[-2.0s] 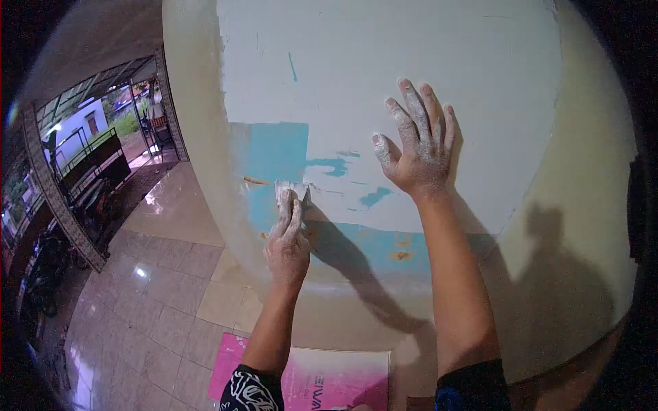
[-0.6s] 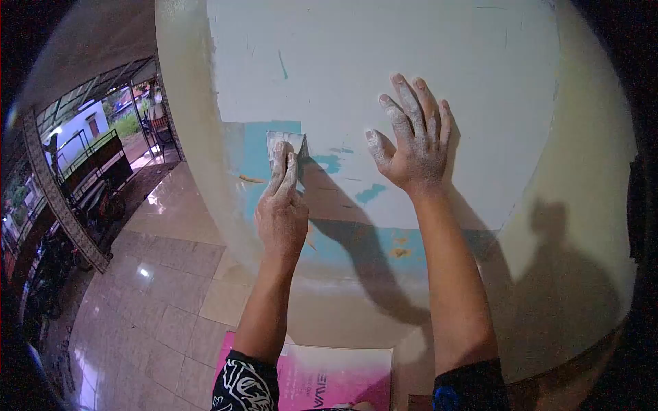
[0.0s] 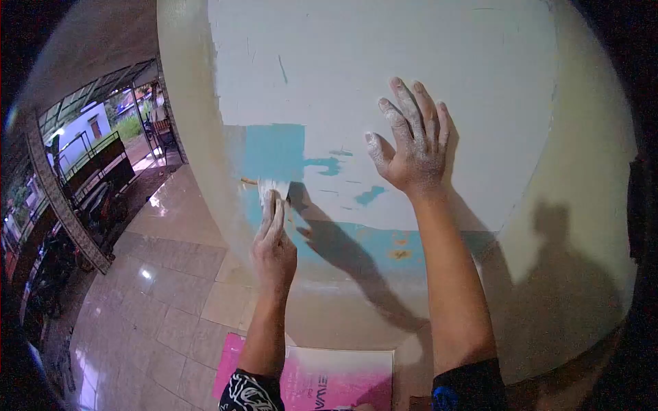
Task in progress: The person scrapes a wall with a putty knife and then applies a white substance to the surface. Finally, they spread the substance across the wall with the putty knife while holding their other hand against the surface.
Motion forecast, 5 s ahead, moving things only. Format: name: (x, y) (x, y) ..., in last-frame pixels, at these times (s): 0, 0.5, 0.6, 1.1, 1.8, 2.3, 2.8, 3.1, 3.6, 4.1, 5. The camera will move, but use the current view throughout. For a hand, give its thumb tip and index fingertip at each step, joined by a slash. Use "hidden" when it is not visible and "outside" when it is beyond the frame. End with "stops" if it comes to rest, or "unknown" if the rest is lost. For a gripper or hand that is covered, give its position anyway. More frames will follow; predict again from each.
putty knife with yellow handle: (272, 196) (290, 227) (290, 227) (289, 217) (285, 215) (282, 214) (279, 213) (278, 211) (282, 268) (283, 265) (280, 258)
left hand: (275, 225)/(280, 196) (292, 254)/(297, 231) (291, 254)/(297, 232) (293, 245)/(296, 219) (291, 245)/(293, 218) (283, 245)/(288, 214) (279, 241)/(286, 212) (277, 239)/(283, 211) (283, 290)/(286, 272) (284, 282)/(288, 266) (282, 280)/(286, 258)

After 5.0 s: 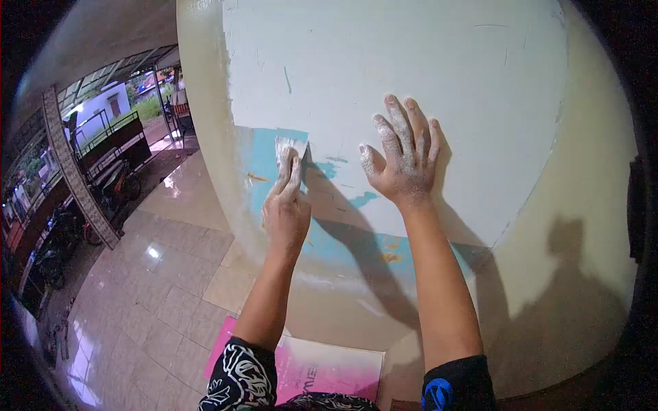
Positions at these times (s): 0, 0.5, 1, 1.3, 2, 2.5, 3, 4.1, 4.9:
putty knife with yellow handle: (291, 157) (280, 206) (291, 223) (290, 215) (291, 180) (289, 225) (315, 238) (319, 236) (319, 232)
left hand: (289, 191)/(297, 156) (281, 233)/(286, 208) (290, 244)/(296, 224) (292, 239)/(296, 217) (289, 208)/(297, 179) (288, 249)/(296, 228) (313, 260)/(320, 243) (317, 259)/(324, 240) (315, 257)/(323, 237)
right hand: (370, 147)/(378, 122) (365, 149)/(374, 126) (366, 149)/(375, 126) (368, 156)/(376, 132) (367, 171)/(375, 147) (364, 175)/(373, 150) (363, 173)/(373, 148) (363, 171)/(374, 144) unknown

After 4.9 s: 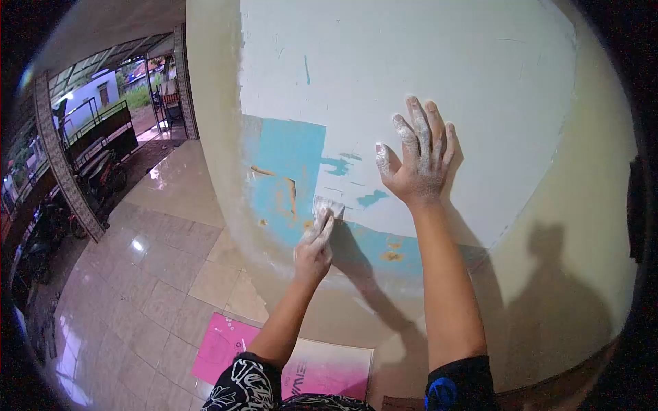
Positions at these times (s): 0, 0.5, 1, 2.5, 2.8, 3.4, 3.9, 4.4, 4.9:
putty knife with yellow handle: (328, 213) (327, 216) (331, 198) (333, 162) (332, 161) (340, 136) (334, 154) (373, 161) (413, 186)
left hand: (322, 240)/(333, 217) (323, 242)/(334, 220) (326, 228)/(336, 203) (331, 193)/(341, 165) (329, 195)/(339, 158) (336, 178)/(348, 142) (334, 182)/(345, 151) (377, 168)/(362, 139) (342, 163)/(339, 124)

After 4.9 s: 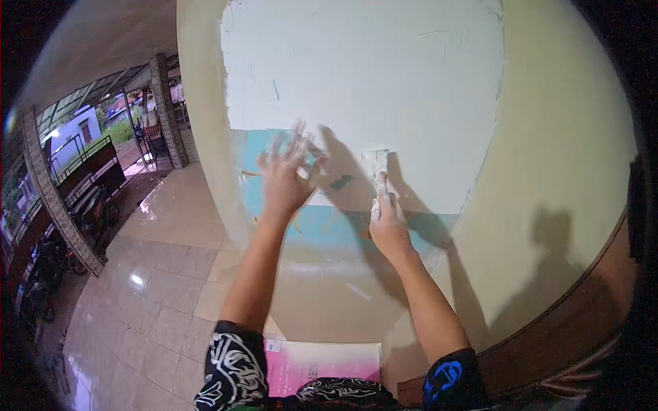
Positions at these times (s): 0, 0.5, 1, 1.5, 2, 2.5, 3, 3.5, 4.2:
putty knife with yellow handle: (378, 175) (362, 174) (359, 152) (358, 139) (355, 170) (350, 182) (357, 162) (359, 141) (350, 157)
left hand: (318, 164)/(311, 135) (300, 190)/(295, 125) (300, 191)/(293, 123) (303, 194)/(296, 124) (304, 196)/(295, 123) (306, 194)/(294, 122) (330, 176)/(294, 124) unknown
right hand: (374, 206)/(381, 177) (359, 201)/(364, 171) (353, 183)/(362, 151) (351, 171)/(362, 137) (342, 196)/(358, 166) (341, 211)/(353, 181) (350, 192)/(360, 161) (348, 174)/(360, 143) (343, 185)/(352, 156)

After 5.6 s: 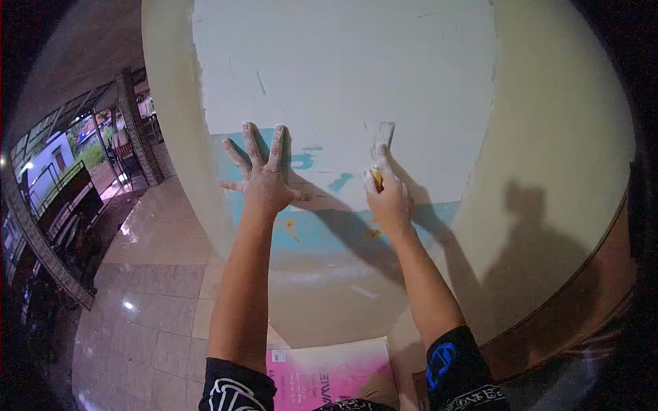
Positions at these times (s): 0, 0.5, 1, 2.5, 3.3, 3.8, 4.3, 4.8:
putty knife with yellow handle: (379, 148) (381, 186) (374, 199) (359, 210) (355, 197) (367, 209) (358, 195) (359, 204)
right hand: (366, 177)/(375, 156) (372, 209)/(381, 182) (367, 222)/(375, 195) (356, 232)/(359, 207) (349, 224)/(357, 198) (364, 230)/(368, 206) (357, 223)/(360, 197) (356, 225)/(360, 200)

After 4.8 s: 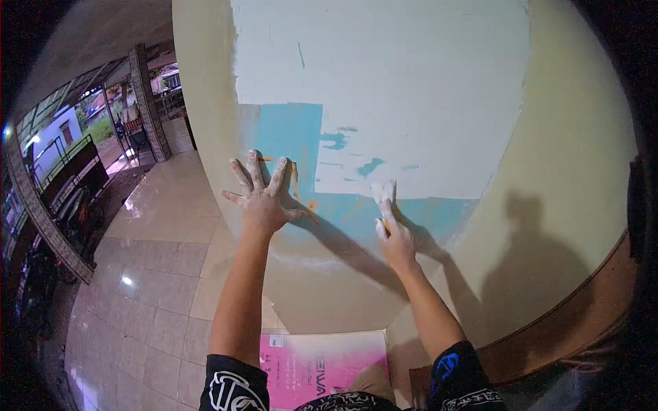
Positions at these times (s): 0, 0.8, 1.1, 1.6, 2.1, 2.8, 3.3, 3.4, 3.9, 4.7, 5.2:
putty knife with yellow handle: (385, 200) (396, 199) (385, 194) (353, 195) (345, 201) (339, 205) (339, 199) (340, 206) (342, 194) (350, 178) (376, 163)
left hand: (305, 216)/(284, 162) (293, 217)/(282, 157) (313, 219)/(281, 161) (319, 220)/(279, 162) stops
right hand: (379, 221)/(386, 197) (390, 222)/(397, 197) (382, 218)/(388, 193) (357, 220)/(351, 193) (347, 226)/(345, 200) (331, 227)/(337, 198) (334, 225)/(340, 198) (333, 227)/(340, 200) (334, 221)/(341, 192) (341, 204)/(351, 174) (365, 190)/(378, 161)

